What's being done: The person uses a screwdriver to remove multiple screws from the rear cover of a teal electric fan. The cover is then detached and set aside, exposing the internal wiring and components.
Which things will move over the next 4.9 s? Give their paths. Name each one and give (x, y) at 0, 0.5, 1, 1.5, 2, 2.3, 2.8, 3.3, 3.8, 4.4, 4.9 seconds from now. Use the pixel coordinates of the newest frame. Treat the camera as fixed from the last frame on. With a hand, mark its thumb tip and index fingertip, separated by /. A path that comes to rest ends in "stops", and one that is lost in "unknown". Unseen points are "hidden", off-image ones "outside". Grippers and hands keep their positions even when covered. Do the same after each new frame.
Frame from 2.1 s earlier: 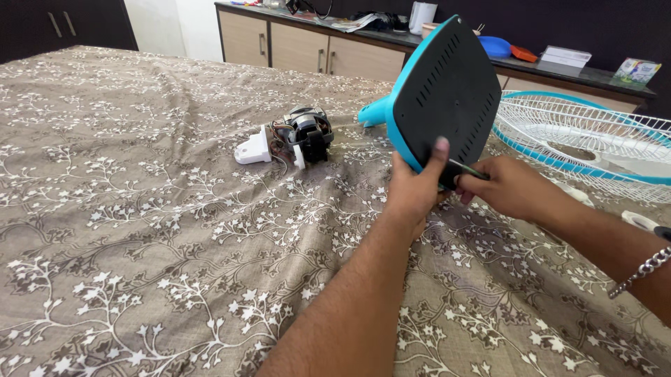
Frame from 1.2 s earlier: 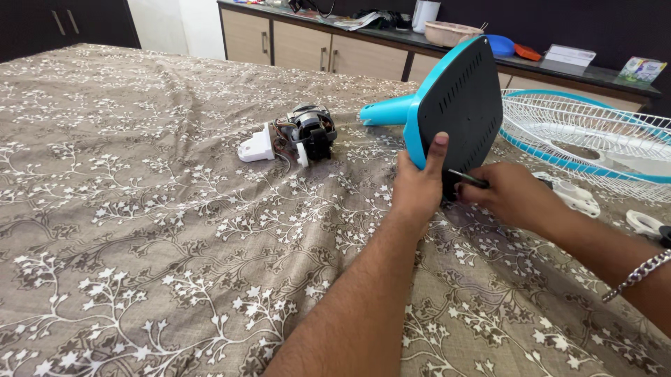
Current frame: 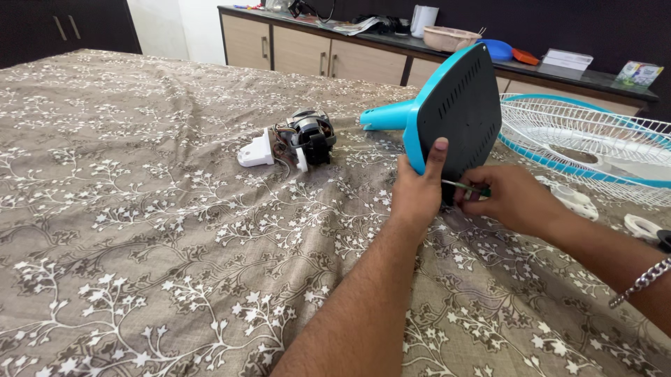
teal fan base with black bottom cover: (454, 117) (455, 121) (457, 123) (455, 129) (455, 131) (443, 125) (416, 114) (454, 124) (461, 117) (465, 117) (460, 111)
green-handled screwdriver: (471, 188) (477, 188) (489, 188) (534, 211) (532, 202) (560, 175) (558, 143) (539, 147) (521, 185) (511, 192) (510, 190)
left hand: (444, 142)/(424, 157) (449, 145)/(426, 159) (449, 144)/(427, 160) (444, 140)/(424, 162) (446, 140)/(419, 153) (420, 121)/(393, 128) (410, 45)/outside (467, 25)/(439, 7) (462, 103)/(425, 36) (448, 142)/(398, 135) (439, 140)/(400, 148)
right hand: (461, 212)/(462, 200) (453, 198)/(462, 203) (466, 211)/(468, 206) (516, 230)/(514, 229) (513, 219)/(513, 214) (526, 186)/(531, 171) (512, 160)/(545, 155) (500, 141)/(526, 129) (494, 163)/(499, 165) (480, 179)/(477, 174) (514, 163)/(485, 177)

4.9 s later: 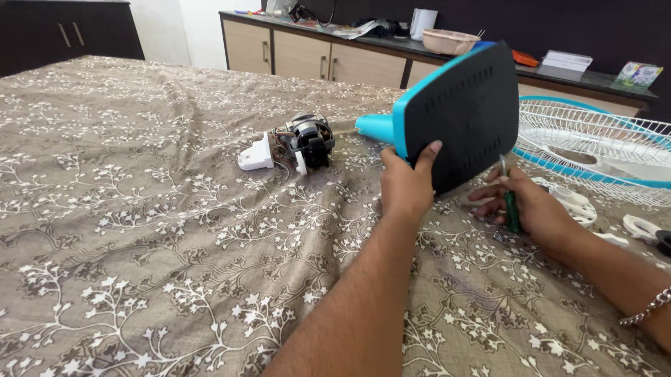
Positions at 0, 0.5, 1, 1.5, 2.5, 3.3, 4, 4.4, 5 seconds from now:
teal fan base with black bottom cover: (458, 117) (441, 99) (401, 94) (421, 89) (464, 98) (430, 98) (440, 100) (475, 99) (486, 103)
green-handled screwdriver: (508, 195) (491, 203) (486, 198) (482, 199) (484, 206) (482, 205) (480, 203) (483, 203) (490, 202)
left hand: (438, 146)/(399, 153) (431, 151)/(421, 149) (426, 147)/(407, 149) (450, 166)/(423, 152) (460, 175)/(432, 149) (451, 174)/(419, 149) (454, 175)/(424, 151) (460, 183)/(433, 155) (470, 171)/(441, 149)
right hand: (513, 168)/(485, 182) (488, 194)/(477, 194) (482, 190)/(469, 188) (480, 188)/(462, 192) (480, 195)/(459, 202) (480, 195)/(459, 205) (479, 196)/(458, 201) (484, 203)/(471, 201) (481, 202)/(477, 195)

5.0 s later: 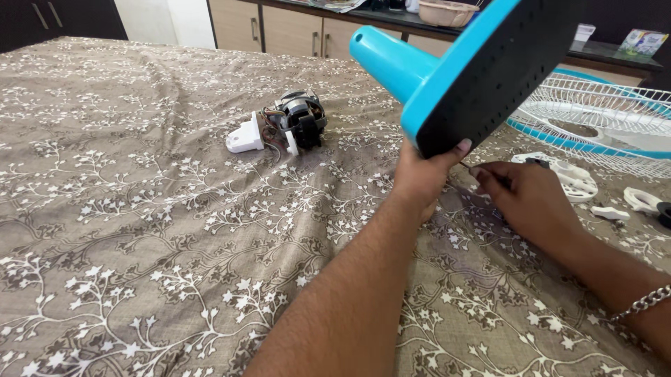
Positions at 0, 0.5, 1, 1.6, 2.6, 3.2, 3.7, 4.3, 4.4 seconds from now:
teal fan base with black bottom cover: (486, 68) (461, 74) (461, 75) (452, 74) (468, 75) (473, 73) (442, 68) (408, 66) (410, 67)
green-handled screwdriver: (490, 175) (494, 175) (494, 176) (492, 175) (502, 163) (494, 165) (501, 157) (488, 176) (490, 174)
small silver screw: hidden (460, 162) (461, 162) (461, 160) hidden hidden (455, 144) stops
left hand: (469, 143)/(438, 121) (463, 144)/(429, 125) (463, 142)/(431, 127) (463, 143)/(427, 125) (467, 143)/(441, 131) (468, 140)/(441, 132) (445, 131)/(427, 129) stops
right hand: (480, 175)/(476, 168) (480, 173)/(477, 172) (481, 175)/(483, 173) (477, 173)/(484, 173) (478, 174)/(481, 173) (480, 171)/(483, 163) (486, 157)/(494, 162) (484, 163)/(470, 169) (489, 163)/(470, 165)

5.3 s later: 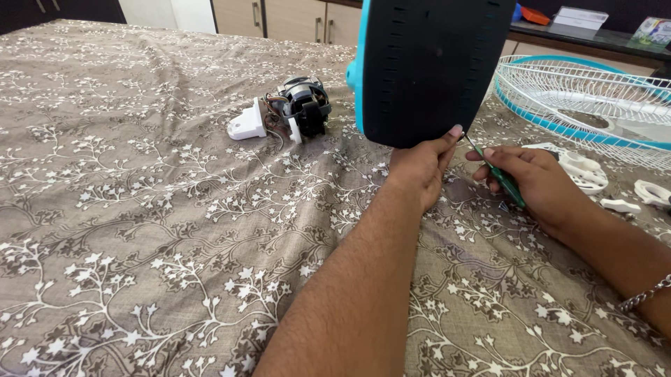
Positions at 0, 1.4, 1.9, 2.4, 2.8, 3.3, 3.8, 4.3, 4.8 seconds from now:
teal fan base with black bottom cover: (431, 57) (462, 56) (460, 63) (463, 61) (447, 53) (448, 52) (452, 52) (480, 56) (479, 58)
small silver screw: (463, 133) hidden hidden (473, 145) (468, 142) hidden hidden hidden hidden
left hand: (455, 135)/(435, 124) (465, 142)/(444, 123) (470, 149)/(440, 121) (470, 139)/(445, 119) (462, 137)/(445, 126) (464, 137)/(450, 126) (467, 141)/(444, 121) (475, 148)/(448, 125) (473, 149)/(460, 131)
right hand: (488, 151)/(467, 159) (492, 159)/(482, 158) (490, 162)/(487, 160) (488, 163)/(490, 156) (497, 163)/(485, 157) (492, 158)/(480, 174) (494, 160)/(481, 160) (502, 160)/(491, 156) (503, 159)/(480, 169)

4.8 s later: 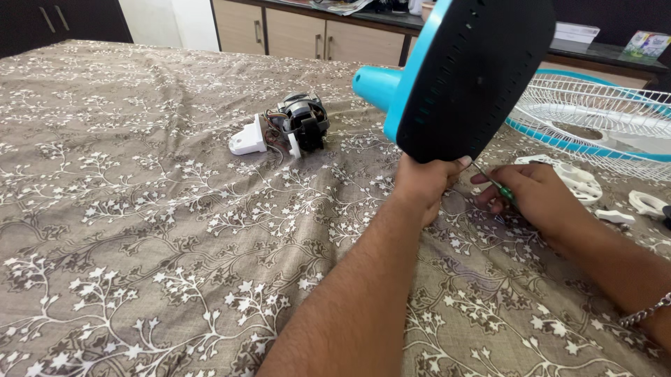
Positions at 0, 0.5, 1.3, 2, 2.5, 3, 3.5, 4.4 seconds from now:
teal fan base with black bottom cover: (472, 75) (455, 74) (471, 74) (447, 72) (437, 70) (440, 71) stops
green-handled screwdriver: (497, 185) (494, 186) (487, 171) (493, 163) stops
left hand: (469, 162)/(455, 144) (463, 159)/(446, 137) (462, 160)/(442, 136) (460, 156)/(443, 141) (457, 153)/(438, 139) (460, 153)/(440, 139) stops
right hand: (498, 172)/(476, 181) (493, 173)/(472, 183) (484, 167)/(476, 170) (481, 172)/(479, 167) (481, 166)/(477, 160) (479, 165)/(485, 165) (478, 168)/(481, 162) (476, 166)/(488, 166)

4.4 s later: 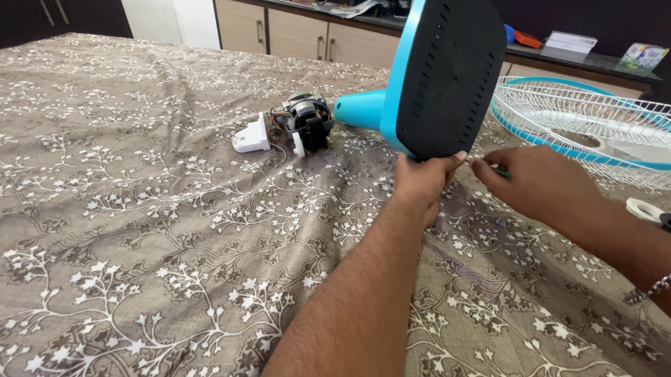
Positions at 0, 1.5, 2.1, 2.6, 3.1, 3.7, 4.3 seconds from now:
teal fan base with black bottom cover: (446, 75) (443, 74) (446, 72) (442, 75) (468, 84) (472, 88) (483, 107)
green-handled screwdriver: (496, 168) (498, 164) (495, 164) (495, 168) (505, 163) (482, 175) (484, 179)
left hand: (462, 158)/(440, 141) (461, 157)/(436, 134) (463, 158)/(439, 138) (463, 156)/(441, 134) (465, 133)/(445, 136) (459, 133)/(438, 140) (467, 133)/(445, 148)
right hand: (475, 169)/(487, 170) (478, 169)/(484, 158) (478, 170)/(487, 164) (480, 171)/(488, 158) (478, 176)/(473, 169) (470, 183)/(471, 169) (469, 186)/(468, 174)

